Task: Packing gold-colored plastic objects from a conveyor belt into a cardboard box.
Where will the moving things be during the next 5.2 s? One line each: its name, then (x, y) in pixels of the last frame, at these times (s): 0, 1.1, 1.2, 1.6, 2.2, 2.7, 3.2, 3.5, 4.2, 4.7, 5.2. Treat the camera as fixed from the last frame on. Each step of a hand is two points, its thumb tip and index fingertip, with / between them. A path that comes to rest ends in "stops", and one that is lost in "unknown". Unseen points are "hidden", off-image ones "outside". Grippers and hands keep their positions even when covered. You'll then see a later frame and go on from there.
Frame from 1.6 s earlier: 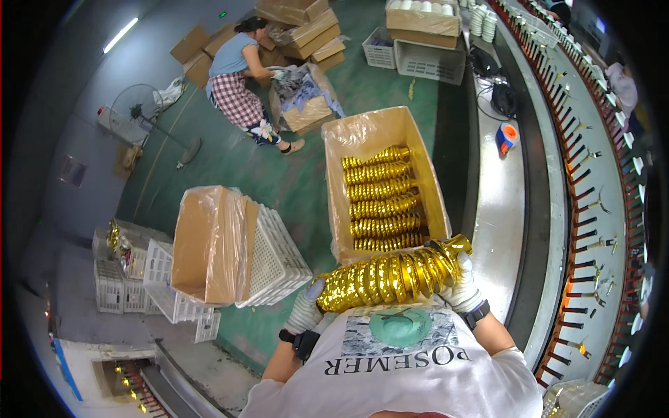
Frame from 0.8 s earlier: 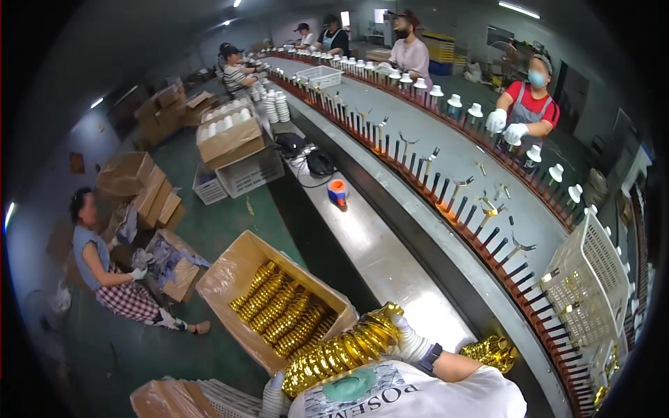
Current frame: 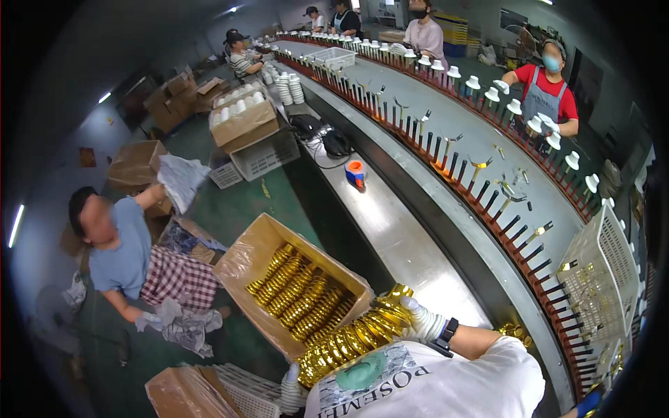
long stack of gold plastic cups: (353, 340) (389, 400) (396, 406) (437, 417) outside outside outside outside outside outside outside
left hand: (294, 365)/(310, 356) outside/(343, 409) outside/(349, 414) outside outside outside outside outside outside outside outside
right hand: (405, 296)/(378, 301) (446, 369)/(414, 368) (456, 374)/(422, 373) (494, 380)/(463, 380) (488, 402)/(460, 403) (528, 413)/(506, 413) outside outside outside outside outside

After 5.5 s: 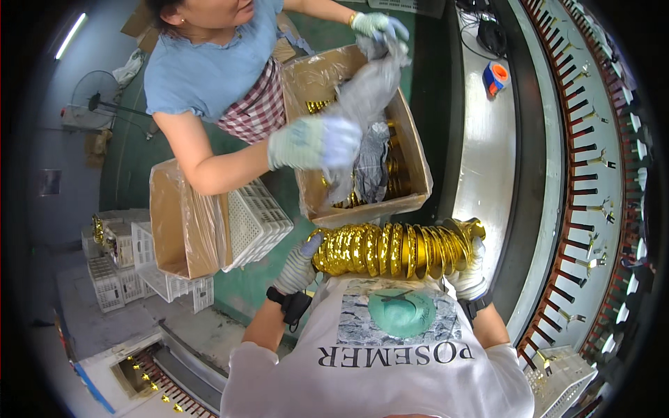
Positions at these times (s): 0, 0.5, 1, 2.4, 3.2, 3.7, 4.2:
long stack of gold plastic cups: (395, 250) (414, 256) (420, 257) (404, 226) (364, 228) (384, 239) (361, 242)
left hand: (317, 235)/(331, 232) (335, 243)/(350, 244) (344, 241)/(357, 242) (347, 213)/(358, 219) (335, 222)/(321, 221) (387, 257)/(389, 228) (390, 261)/(394, 228)
right hand: (480, 237)/(452, 219) (493, 243)/(465, 226) (501, 243)/(472, 228) (453, 216)/(439, 212) (419, 223)/(407, 222) (410, 241)/(421, 238) (400, 235)/(409, 223)

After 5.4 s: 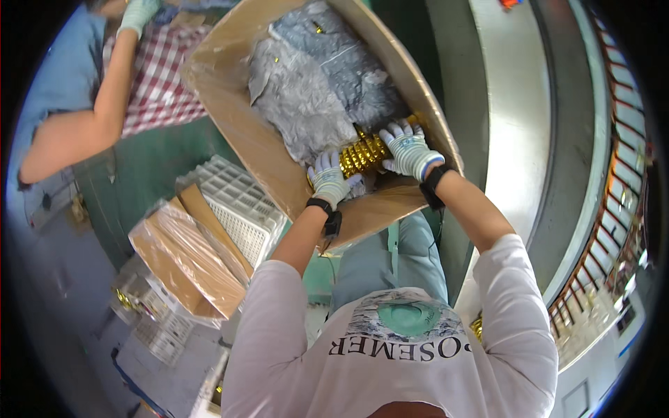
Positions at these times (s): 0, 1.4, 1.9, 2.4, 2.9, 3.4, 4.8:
stack of gold plastic cups: hidden (507, 293) (506, 300) (484, 297) (482, 295) (486, 327) (360, 243)
stack of gold plastic cups: hidden (508, 333) (506, 331) (493, 333) (463, 345) (520, 350) (456, 292)
left hand: (358, 178)/(336, 150) (501, 316)/(517, 285) (505, 324)/(518, 306) (479, 314)/(504, 290) (464, 324)/(462, 322) (495, 316)/(498, 295) (326, 215)/(328, 197)
right hand: (390, 164)/(384, 131) (510, 321)/(514, 322) (508, 321)/(512, 320) (488, 329)/(497, 324) (465, 357)/(475, 347) (525, 367)/(530, 354) (483, 325)/(479, 285)

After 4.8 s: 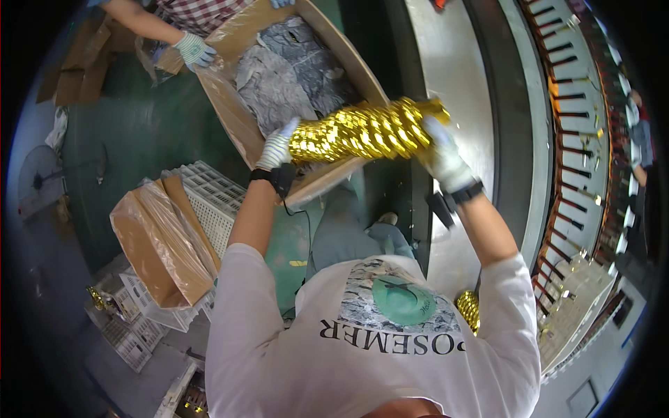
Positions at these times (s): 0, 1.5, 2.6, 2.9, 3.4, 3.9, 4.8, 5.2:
stack of gold plastic cups: (326, 139) (312, 144) (296, 142) stops
stack of gold plastic cups: (402, 127) (352, 130) (329, 125) stops
stack of gold plastic cups: hidden hidden (444, 337) (443, 334) (436, 309) (437, 306) (437, 294) (416, 289)
stack of gold plastic cups: hidden hidden (432, 338) (430, 335) (431, 322) (416, 328) (453, 312) (430, 308)
left hand: (298, 131)/(299, 128) (303, 151)/(285, 137) (445, 348)/(453, 333) (442, 344)/(451, 334) (425, 316)/(449, 308) (403, 302)/(390, 297) (441, 277)/(435, 282) (421, 272)/(421, 282)
right hand: (426, 119)/(412, 104) (339, 144)/(335, 124) (444, 344)/(445, 346) (439, 342)/(442, 341) (430, 326)/(442, 325) (415, 331)/(425, 329) (475, 329)/(480, 321) (450, 318)/(460, 306)

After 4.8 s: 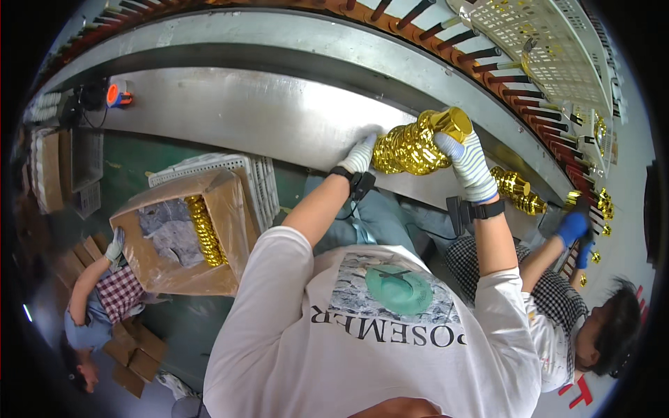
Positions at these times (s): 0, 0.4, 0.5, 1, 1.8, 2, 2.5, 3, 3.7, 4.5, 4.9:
stack of gold plastic cups: (395, 152) (372, 183) (383, 180) (282, 181) (220, 194) (220, 221) (208, 223) (254, 230) stops
stack of gold plastic cups: (435, 136) (405, 179) (428, 165) (340, 119) (223, 154) (219, 187) (210, 195) (204, 193) stops
stack of gold plastic cups: (508, 183) (508, 183) (508, 183) (508, 183) (508, 183) (508, 183) (508, 183) (508, 183) (508, 183) (481, 185) (470, 180)
stack of gold plastic cups: (531, 203) (531, 203) (531, 203) (531, 203) (531, 203) (531, 203) (531, 203) (531, 203) (531, 203) (499, 206) (477, 191)
left hand: (379, 134)/(391, 140) (356, 164)/(373, 165) (359, 165)/(371, 166) (234, 194)/(244, 190) (197, 221)/(199, 221) (194, 238)/(191, 236) (200, 227)/(186, 228) (210, 224)/(202, 220) (375, 176)/(375, 164) (482, 200)/(491, 177) (469, 190)/(474, 170)
right hand: (440, 140)/(441, 117) (394, 179)/(392, 148) (413, 164)/(409, 137) (281, 131)/(274, 103) (204, 160)/(208, 152) (205, 187)/(202, 179) (183, 207)/(174, 198) (274, 203)/(271, 189) (446, 214)/(446, 205) (501, 198)/(516, 194) (479, 190)/(485, 186)

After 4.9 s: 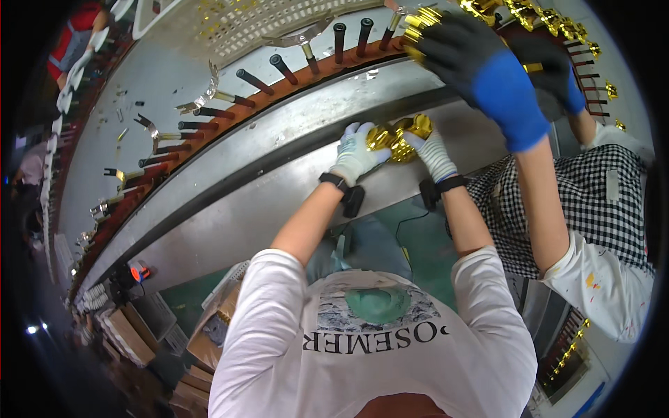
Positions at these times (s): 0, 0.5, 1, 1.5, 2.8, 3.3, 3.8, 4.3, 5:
stack of gold plastic cups: (380, 140) (321, 192) (317, 182) (317, 182) (318, 228) (243, 340) (256, 345) (269, 325) (261, 335)
stack of gold plastic cups: (412, 136) (344, 174) (358, 200) (347, 133) (284, 205) (194, 363) (217, 350) (238, 332) (230, 337)
left hand: (386, 154)/(368, 124) (332, 210)/(302, 185) (348, 205)/(361, 202) (342, 155)/(333, 144) (302, 234)/(315, 220) (245, 347)/(248, 336) (262, 357)/(272, 346) (260, 335)/(268, 334) (265, 328)/(260, 336)
right hand: (404, 136)/(412, 121) (351, 187)/(349, 160) (371, 212)/(366, 186) (407, 101)/(391, 96) (301, 154)/(304, 162) (183, 313)/(195, 306) (205, 330)/(212, 326) (237, 289)/(235, 286) (250, 330)/(240, 328)

